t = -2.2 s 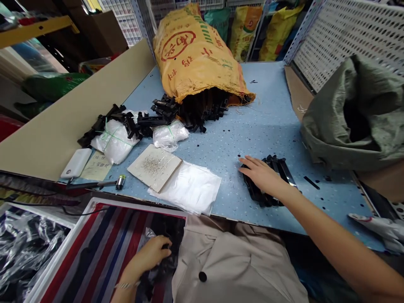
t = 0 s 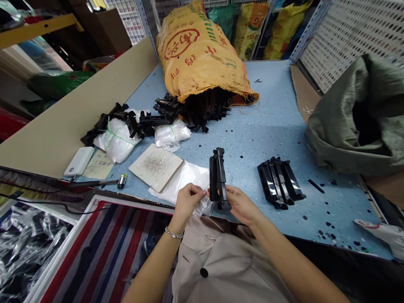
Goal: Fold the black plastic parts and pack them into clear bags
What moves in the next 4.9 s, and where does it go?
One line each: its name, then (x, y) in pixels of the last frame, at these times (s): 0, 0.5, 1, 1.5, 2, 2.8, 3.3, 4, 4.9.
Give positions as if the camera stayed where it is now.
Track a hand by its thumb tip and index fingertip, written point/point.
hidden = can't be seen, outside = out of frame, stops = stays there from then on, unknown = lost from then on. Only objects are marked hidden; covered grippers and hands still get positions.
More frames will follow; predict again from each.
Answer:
black plastic folding part: (219, 178) (214, 173) (218, 173) (232, 178) (211, 187) (164, 255) hidden hidden hidden
black plastic folding part: (272, 183) (272, 183) (272, 183) (272, 183) (272, 183) (272, 183) (272, 183) (272, 183) (256, 183)
clear plastic bag: (203, 201) (203, 200) (202, 196) (206, 191) (206, 181) (163, 253) hidden hidden hidden
clear plastic bag: hidden hidden hidden hidden (226, 179) (215, 188) (229, 186) (222, 191) (223, 187)
left hand: (207, 192)/(200, 195) (203, 191)/(194, 189) (198, 187)/(193, 186) (193, 191)/(197, 182) (213, 214)/(222, 191) (193, 243)/(195, 243) (226, 189)/(227, 192) (211, 186)/(211, 185) (216, 192)/(218, 193)
right hand: (217, 191)/(212, 193) (213, 186)/(208, 187) (216, 186)/(211, 188) (229, 193)/(224, 193) (216, 197)/(214, 199) (222, 197)/(215, 191) (243, 185)/(239, 184) (226, 181)/(228, 188) (265, 174)/(261, 174)

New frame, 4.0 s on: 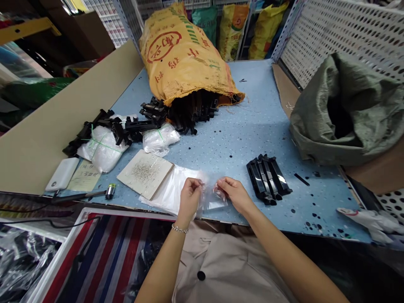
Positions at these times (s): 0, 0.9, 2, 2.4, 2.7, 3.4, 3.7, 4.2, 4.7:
black plastic folding part: (261, 180) (245, 182) (183, 225) (168, 247) hidden hidden hidden hidden hidden
black plastic folding part: (276, 176) (276, 176) (276, 176) (274, 175) (257, 183) (237, 188) (245, 188) (261, 172) (249, 193)
clear plastic bag: (212, 194) (213, 189) (186, 211) (168, 245) hidden hidden hidden hidden hidden
clear plastic bag: hidden hidden hidden hidden (185, 224) (219, 179) (222, 179) (230, 180) (231, 166)
left hand: (202, 188)/(201, 187) (207, 195)/(209, 195) (185, 254)/(194, 239) (167, 257)/(176, 247) (173, 226)/(183, 213) (217, 183)/(215, 181) (222, 186)/(217, 190) (212, 187)/(222, 177) (223, 194)/(219, 171)
right hand: (216, 183)/(218, 189) (253, 173)/(250, 172) (237, 205)/(226, 200) (278, 182)/(280, 179) (258, 191)/(253, 192) (233, 198)/(230, 186) (240, 196)/(232, 190) (260, 182)/(253, 179) (250, 203)/(244, 207)

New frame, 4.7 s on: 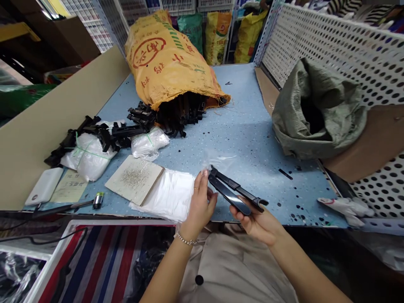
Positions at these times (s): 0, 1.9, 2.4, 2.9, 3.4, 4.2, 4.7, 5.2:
black plastic folding part: hidden hidden (203, 121) (227, 136) (238, 185) (216, 195) (222, 198) (220, 187)
black plastic folding part: hidden hidden (215, 132) (232, 141) stops
black plastic folding part: hidden hidden (189, 146) (191, 136) stops
left hand: (212, 194)/(207, 172) (187, 101)/(181, 99) (210, 128)/(195, 116) (220, 145)/(223, 134) (227, 177)/(225, 171) (222, 185)/(225, 187) (229, 182)/(230, 188) (225, 171)/(228, 176)

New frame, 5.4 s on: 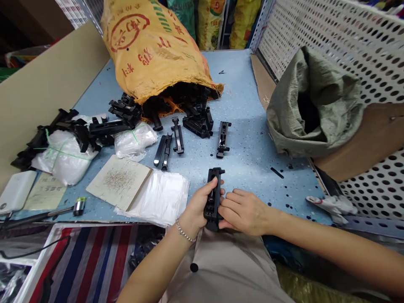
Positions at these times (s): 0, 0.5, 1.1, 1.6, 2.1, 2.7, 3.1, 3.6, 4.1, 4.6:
black plastic folding part: (213, 199) (219, 191) (203, 189) (203, 186) (227, 195) (237, 198) stops
black plastic folding part: (223, 139) (223, 139) (223, 139) (223, 139) (223, 138) (211, 175) (200, 179) (210, 171) (213, 199) (228, 185)
left hand: (217, 178)/(223, 183) (225, 195)/(210, 175) (210, 177)/(209, 175) (209, 175)/(207, 175) (223, 180)/(221, 175) (219, 169)/(217, 166) (205, 166)/(209, 167) (214, 177)/(206, 165) (214, 178)/(216, 189) (222, 175)/(218, 163)
right hand: (218, 225)/(223, 215) (218, 205)/(222, 226) (216, 210)/(215, 215) (215, 203)/(217, 218) (217, 149)/(223, 145) (223, 159)/(222, 162) (213, 187)/(215, 190) (212, 200)/(219, 216) (218, 216)/(222, 211) (211, 122)/(213, 126)

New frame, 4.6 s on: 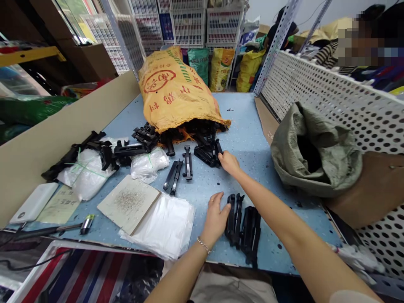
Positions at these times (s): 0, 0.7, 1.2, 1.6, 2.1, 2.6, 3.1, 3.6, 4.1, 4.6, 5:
black plastic folding part: (251, 234) (251, 234) (251, 234) (251, 234) (251, 234) (251, 234) (268, 231) (261, 230) stops
black plastic folding part: (234, 219) (246, 229) stops
black plastic folding part: (217, 151) (214, 194) (206, 202) (224, 224) (226, 234) stops
black plastic folding part: (206, 156) (206, 156) (206, 156) (215, 176) (213, 225) (209, 210) (222, 225) (215, 221) stops
black plastic folding part: (187, 163) (187, 163) (187, 163) (187, 163) (187, 163) (187, 163) (187, 163) (192, 165) (206, 224) (189, 232) (192, 263)
left hand: (228, 206)/(225, 194) (220, 190)/(213, 177) (206, 194)/(205, 188) (222, 217)/(218, 204) (220, 207)/(224, 218) (213, 201)/(206, 192) (214, 212)/(210, 197) (196, 202)/(192, 193) (211, 213)/(210, 208) (191, 217)/(199, 221) (177, 234)/(187, 246)
right hand: (220, 154)/(221, 157) (229, 183)/(226, 180) (214, 227)/(220, 227) (217, 180)/(217, 174) (219, 198)/(220, 192) (219, 229)/(222, 242) (259, 211)/(257, 203) (188, 167)/(188, 174) (209, 196)/(211, 196) (205, 250)/(203, 249) (215, 271)/(204, 251)

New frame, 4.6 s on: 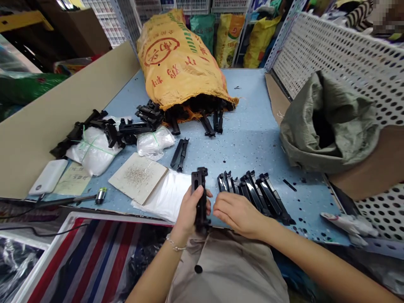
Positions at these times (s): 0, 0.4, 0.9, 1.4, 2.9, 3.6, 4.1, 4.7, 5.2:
black plastic folding part: (227, 184) (227, 184) (227, 184) (227, 184) (227, 184) (227, 184) (225, 202) (213, 180) (183, 191)
black plastic folding part: (200, 199) (201, 227) (207, 195) (198, 192) (188, 198) (174, 200) (143, 270) hidden hidden
clear plastic bag: hidden hidden (185, 196) (184, 200) (176, 198) (175, 194) (143, 266) hidden hidden
clear plastic bag: hidden hidden hidden hidden hidden hidden (183, 195) (186, 195) (181, 209)
left hand: (202, 186)/(208, 192) (187, 202)/(196, 213) (180, 202)/(184, 205) (182, 202)/(175, 205) (163, 202)/(169, 185) (181, 235)/(192, 204) (147, 281)/(157, 271) (189, 200)/(191, 204) (181, 195)/(181, 192)
right hand: (215, 214)/(212, 214) (224, 232)/(213, 216) (218, 215)/(213, 205) (209, 209)/(203, 202) (201, 206)/(192, 211) (187, 211)/(186, 216) (228, 184)/(212, 185) (218, 190)/(214, 187) (190, 200)/(184, 201)

